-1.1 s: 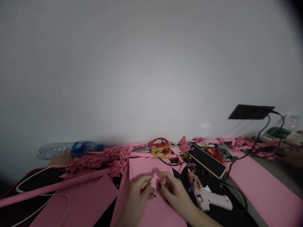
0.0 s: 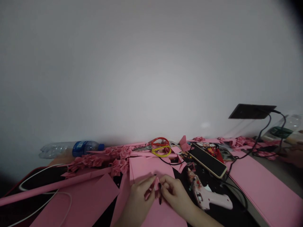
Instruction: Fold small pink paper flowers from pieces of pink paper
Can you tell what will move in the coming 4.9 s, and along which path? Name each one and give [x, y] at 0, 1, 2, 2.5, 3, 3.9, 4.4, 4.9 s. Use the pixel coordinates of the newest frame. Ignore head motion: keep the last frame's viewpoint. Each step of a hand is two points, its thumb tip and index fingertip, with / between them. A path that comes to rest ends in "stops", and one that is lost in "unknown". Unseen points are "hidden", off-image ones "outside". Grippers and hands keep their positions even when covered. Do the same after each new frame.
left hand: [153, 187]/[161, 178] [152, 186]/[159, 186] [153, 187]/[155, 188] [155, 188]/[157, 184] [155, 178]/[154, 188] [162, 184]/[160, 199] [162, 185]/[158, 201] [164, 188]/[160, 200]

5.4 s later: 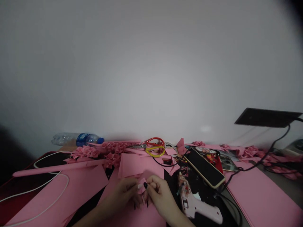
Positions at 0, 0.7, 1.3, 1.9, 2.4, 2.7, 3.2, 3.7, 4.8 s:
small folded pink paper piece: [142, 186] [145, 183] [146, 181] [145, 183] [147, 181] [146, 184] [141, 183] [140, 184] [143, 191]
left hand: [145, 183]/[140, 197] [148, 180]/[147, 193] [149, 180]/[149, 193] [147, 182]/[149, 193] [147, 184]/[148, 190] [150, 185]/[151, 194] [144, 177]/[148, 182] [145, 179]/[144, 187] [149, 189]/[144, 200]
right hand: [143, 183]/[145, 190] [147, 178]/[144, 184] [147, 179]/[142, 175] [148, 185]/[142, 176] [155, 183]/[146, 175] [154, 183]/[145, 177] [149, 189]/[140, 177] [148, 187]/[140, 180] [146, 182]/[149, 199]

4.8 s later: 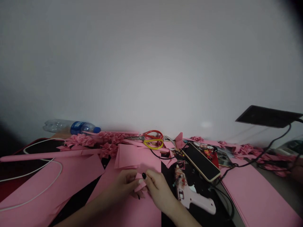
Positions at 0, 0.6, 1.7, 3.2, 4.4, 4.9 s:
small folded pink paper piece: [140, 182] [146, 175] [141, 169] [143, 171] stops
left hand: [147, 179]/[141, 190] [145, 174]/[141, 183] [144, 173]/[144, 162] [139, 166]/[142, 167] [145, 175]/[143, 175] [145, 175]/[142, 178]
right hand: [143, 173]/[146, 189] [150, 167]/[152, 179] [148, 172]/[146, 170] [148, 170]/[145, 167] [146, 177]/[142, 169] [146, 177]/[142, 169]

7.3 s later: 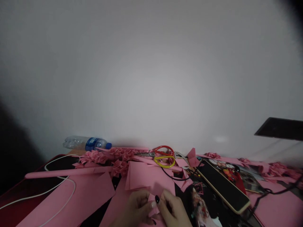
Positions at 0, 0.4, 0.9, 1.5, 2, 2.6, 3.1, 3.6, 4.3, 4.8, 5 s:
small folded pink paper piece: [153, 205] [154, 208] [154, 197] [155, 197] [154, 198] [153, 201] [153, 201] [154, 204] [154, 204] [154, 203] [155, 201]
left hand: [158, 201]/[155, 210] [159, 207]/[150, 214] [156, 194]/[154, 195] [154, 196]/[154, 213] [151, 199]/[154, 214] [147, 201]/[150, 197] [152, 188]/[149, 204] [156, 195]/[150, 217] stops
right hand: [156, 197]/[165, 211] [156, 197]/[166, 213] [159, 192]/[166, 207] [154, 196]/[157, 212] [152, 197]/[157, 213] [151, 201]/[160, 216] [153, 197]/[161, 212] [154, 196]/[159, 210] [155, 194]/[158, 209] [154, 195]/[158, 208] [150, 200]/[155, 207]

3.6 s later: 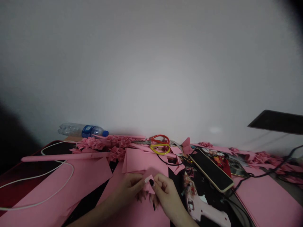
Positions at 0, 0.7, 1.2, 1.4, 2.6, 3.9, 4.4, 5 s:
small folded pink paper piece: [149, 185] [149, 184] [149, 184] [150, 182] [148, 180] [149, 182] [149, 178] [148, 180]
left hand: [151, 177]/[145, 195] [152, 178]/[146, 197] [152, 178]/[145, 196] [151, 178]/[146, 195] [148, 176]/[147, 188] [152, 179]/[149, 191] [151, 177]/[148, 187] [154, 183]/[151, 187]
right hand: [150, 178]/[153, 190] [150, 176]/[153, 188] [150, 177]/[152, 187] [145, 181]/[150, 187] [151, 177]/[151, 185] [151, 176]/[151, 182] [150, 187]/[148, 171] [152, 180]/[150, 186]

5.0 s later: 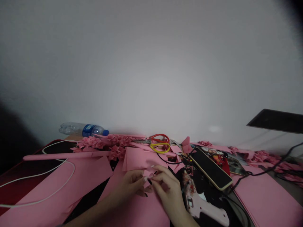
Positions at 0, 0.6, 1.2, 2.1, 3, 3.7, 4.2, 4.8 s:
small folded pink paper piece: [148, 178] [148, 178] [147, 183] [149, 187] [147, 186] [147, 183] [147, 185] [147, 185]
left hand: [153, 180]/[151, 185] [153, 178]/[152, 185] [152, 179]/[152, 181] [153, 183]/[151, 192] [154, 187]/[151, 192] [153, 182]/[148, 190] [153, 185]/[146, 193] [153, 185]/[148, 193]
right hand: [152, 178]/[150, 183] [153, 178]/[154, 187] [153, 179]/[154, 187] [152, 177]/[156, 185] [151, 178]/[155, 184] stops

